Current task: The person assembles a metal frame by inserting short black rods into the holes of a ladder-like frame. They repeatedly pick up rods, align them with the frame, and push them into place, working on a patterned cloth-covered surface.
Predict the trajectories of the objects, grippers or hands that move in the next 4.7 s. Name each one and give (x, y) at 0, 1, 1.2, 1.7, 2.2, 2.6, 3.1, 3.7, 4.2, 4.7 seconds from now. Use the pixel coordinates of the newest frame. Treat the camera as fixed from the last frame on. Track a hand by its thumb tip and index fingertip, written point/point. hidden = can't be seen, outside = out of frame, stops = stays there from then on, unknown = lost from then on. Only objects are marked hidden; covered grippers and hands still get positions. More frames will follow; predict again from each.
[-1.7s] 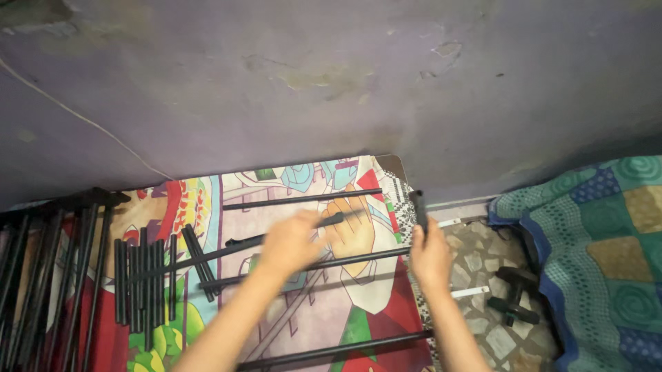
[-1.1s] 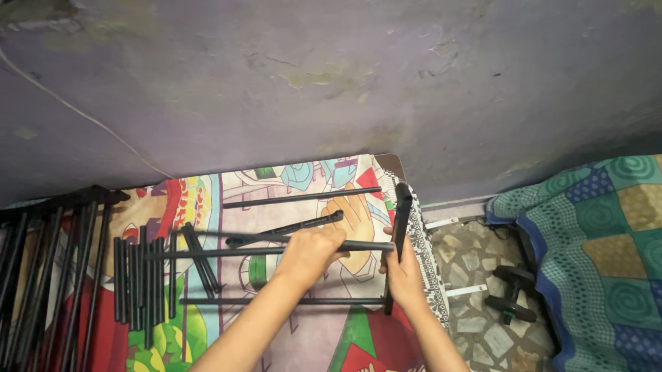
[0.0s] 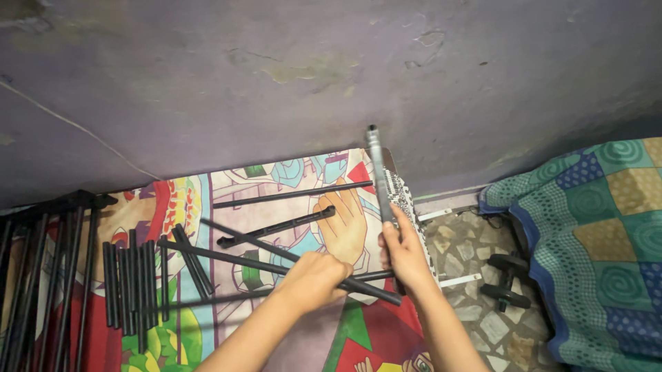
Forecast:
black plastic side bar: (386, 207) (395, 222) (382, 235) (386, 240) (385, 241) (384, 232) (379, 233) (374, 252) (374, 243) (376, 218)
black plastic side bar: (277, 227) (277, 227) (277, 227) (277, 227) (277, 227) (274, 219) (342, 250) (368, 255) (367, 245) (363, 225)
long black rod: (264, 266) (263, 214) (267, 186) (272, 155) stops
long black rod: (298, 260) (268, 199) (276, 171) (268, 157) (268, 166) (272, 160) stops
long black rod: (274, 290) (272, 195) (278, 175) (267, 165) (259, 172) (263, 166) stops
long black rod: (293, 194) (293, 194) (293, 194) (288, 180) (270, 169) (266, 187) stops
left hand: (345, 292)/(342, 282) (317, 205)/(320, 196) (319, 174)/(323, 170) (313, 199)/(315, 177) (260, 175)/(257, 167) (305, 227)/(294, 211) (343, 238)/(340, 240) (366, 239)/(361, 236) (363, 235)/(364, 236) (285, 251)/(287, 247)
right hand: (385, 225)/(389, 205) (389, 241)/(391, 240) (379, 253)/(389, 251) (385, 264)/(388, 266) (385, 263)/(388, 263) (382, 248)/(383, 254) (377, 255)/(387, 238) (384, 259)/(380, 244) (371, 259)/(381, 237) (296, 271)/(295, 243)

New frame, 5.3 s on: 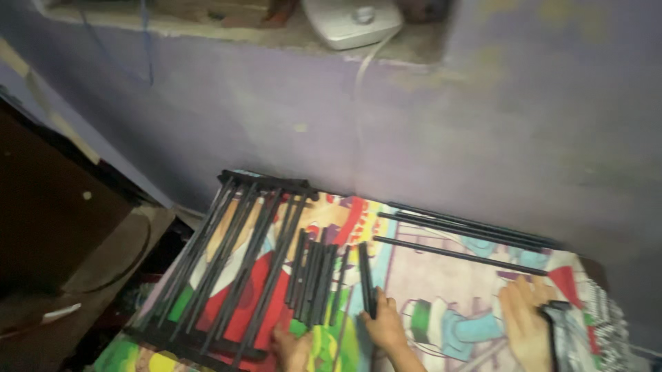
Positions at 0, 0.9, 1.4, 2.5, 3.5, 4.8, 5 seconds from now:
pair of short black rods: (367, 279) (350, 277) (348, 288) stops
black plastic side bar: (269, 181) (269, 181) (290, 182) (526, 323) (499, 349) (509, 344) (495, 348)
black plastic side bar: (191, 346) hidden hidden (283, 293) (235, 327) (298, 320) (272, 339)
long black rod: hidden (193, 259) (199, 247) (423, 251) (391, 273) (429, 276) (410, 285)
long black rod: hidden (223, 264) (229, 257) (410, 287) (380, 312) (415, 316) (400, 331)
long black rod: hidden (254, 264) (262, 265) (400, 329) (360, 359) (401, 367) outside
long black rod: hidden (285, 269) (291, 272) outside outside outside outside
left hand: (313, 332)/(276, 321) (285, 275)/(256, 248) (291, 289)/(262, 243) outside outside outside/(524, 365) (504, 350)/(504, 341)
right hand: (362, 313)/(380, 284) (338, 302)/(348, 280) (348, 300)/(354, 281) outside outside/(501, 358) outside/(518, 354) outside/(508, 362)

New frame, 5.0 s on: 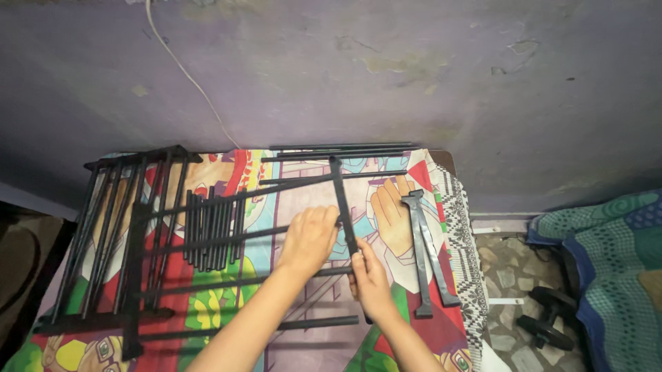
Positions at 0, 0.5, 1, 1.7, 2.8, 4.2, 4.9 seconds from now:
black plastic side bar: (350, 236) (352, 246) (356, 252) (361, 248) (398, 226) (433, 253) (412, 212)
black plastic side bar: (136, 279) (125, 291) (151, 273) (168, 280) (211, 257) (231, 247) (218, 253)
long black rod: (243, 195) (233, 211) (250, 206) (251, 214) (300, 217) (313, 226) (312, 228)
long black rod: (243, 237) (236, 251) (251, 247) (261, 253) (300, 255) (311, 256) (310, 259)
long black rod: (243, 282) (237, 299) (254, 290) (269, 292) (303, 292) stops
long black rod: (248, 329) (248, 345) (257, 332) (279, 328) (302, 330) hidden (242, 323)
left hand: (335, 229)/(331, 221) (334, 237)/(329, 232) (345, 243)/(341, 243) (333, 205)/(334, 196) (384, 228)/(377, 226) (340, 235)/(332, 211) (229, 261)/(219, 260)
right hand: (355, 255)/(352, 240) (348, 240)/(349, 220) (353, 244)/(351, 225) (358, 242)/(355, 227) (395, 228)/(388, 233) (417, 253)/(418, 238) (324, 263)/(324, 253)

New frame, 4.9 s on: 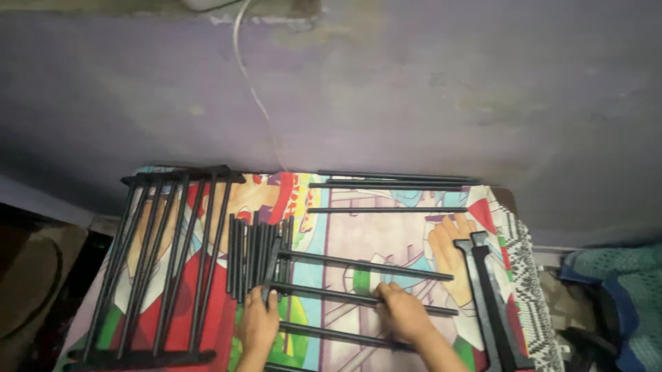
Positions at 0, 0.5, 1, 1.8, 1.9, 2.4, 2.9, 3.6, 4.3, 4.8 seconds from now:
black plastic side bar: (267, 289) (313, 287) (334, 274) (336, 260) (333, 259) (331, 255) (330, 260) (327, 260) (327, 266) (323, 274)
long black rod: (364, 266) (463, 281) (475, 268) (449, 255) (438, 247) (442, 251) (454, 247) (457, 213) (409, 209) (409, 209)
long black rod: (362, 300) (453, 329) (473, 316) (485, 220) (466, 199) (409, 192) stops
long black rod: (357, 339) (384, 352) (379, 337) (375, 319) (388, 315) (354, 311) (368, 316) (397, 312) (445, 317) (440, 315)
long black rod: (290, 368) (314, 367) hidden hidden hidden hidden hidden hidden (353, 341) (397, 352)
left hand: (272, 294)/(260, 290) (327, 269)/(333, 286) (341, 262)/(341, 279) (330, 259)/(330, 276) (331, 259)/(331, 279) (328, 261)/(330, 278) (332, 259)/(331, 279) (327, 256)/(328, 275) stops
right hand: (381, 307)/(380, 296) (339, 276)/(343, 290) (351, 275)/(363, 277) (403, 217)/(398, 202) (389, 204)/(378, 190) (352, 228)/(357, 232) (350, 235)/(362, 233) (368, 213)/(368, 205) (340, 293)/(346, 302) (332, 294)/(338, 299)

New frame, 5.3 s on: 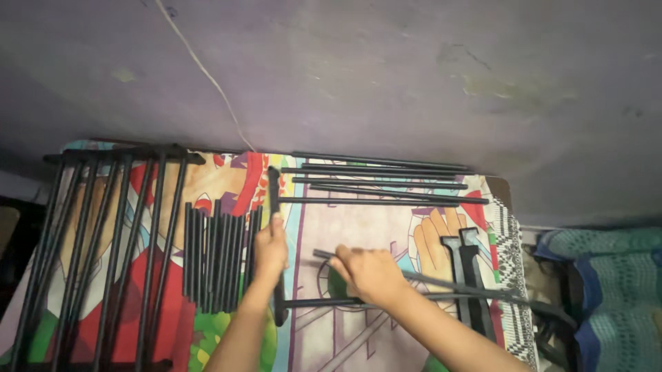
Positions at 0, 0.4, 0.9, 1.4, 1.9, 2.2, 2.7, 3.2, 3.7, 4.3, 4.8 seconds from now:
black plastic side bar: (276, 246) (270, 267) (276, 257) (199, 237) (265, 257) (351, 271) (498, 299) (486, 289) (497, 275) stops
long black rod: (424, 279) (392, 198) (393, 198) hidden hidden hidden hidden hidden hidden hidden hidden
long black rod: (398, 299) (403, 314) (414, 313) (425, 277) (387, 192) hidden hidden hidden hidden hidden hidden
black ladder-like rack shelf: (103, 258) (103, 258) (103, 258) (103, 258) (103, 258) (103, 258) (103, 258) (103, 258) (103, 258) (121, 258) (112, 259)
left hand: (276, 220)/(285, 246) (267, 231)/(277, 261) (282, 234)/(288, 253) (208, 239)/(219, 253) (263, 266)/(275, 282) (341, 281)/(357, 291) (434, 318)/(429, 321) (435, 313)/(427, 312) (356, 293)/(350, 283) (183, 291)/(124, 267) (162, 340)/(107, 280)
right hand: (332, 266)/(345, 263) (325, 205)/(315, 185) (299, 330)/(305, 331) (314, 292)/(333, 283) (305, 240)/(305, 223) (349, 276)/(353, 261) (496, 303)/(504, 290) (487, 299)/(490, 278) (391, 315)/(392, 283) (183, 336)/(174, 313) (244, 273)/(253, 236)

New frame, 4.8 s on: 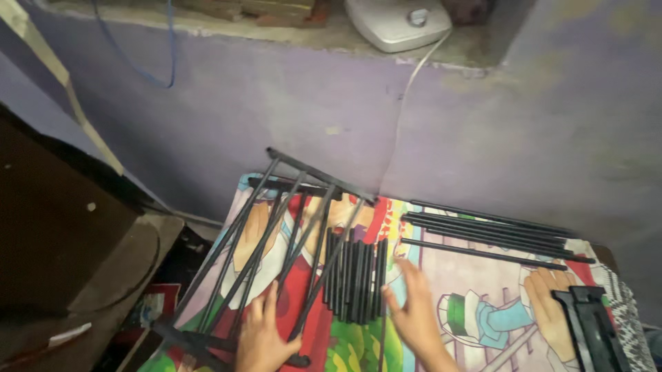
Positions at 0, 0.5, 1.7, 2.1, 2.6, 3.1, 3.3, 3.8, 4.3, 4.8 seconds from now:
black ladder-like rack shelf: (267, 263) (373, 298) (377, 324) (376, 328) (370, 352) (359, 352) (371, 358) (367, 352) (390, 349) outside
left hand: (300, 338)/(272, 276) outside/(370, 328) outside outside (486, 359)/(483, 347) (477, 369)/(472, 368) outside outside (515, 346)/(512, 323) (481, 342)/(476, 341)
right hand: (386, 287)/(397, 258) (503, 318)/(500, 337) (529, 362)/(506, 364) (512, 360)/(497, 364) (511, 369)/(489, 367) (498, 360)/(484, 340) (504, 362)/(487, 343) (508, 364)/(489, 342) (514, 361)/(498, 341) (503, 338)/(492, 316)

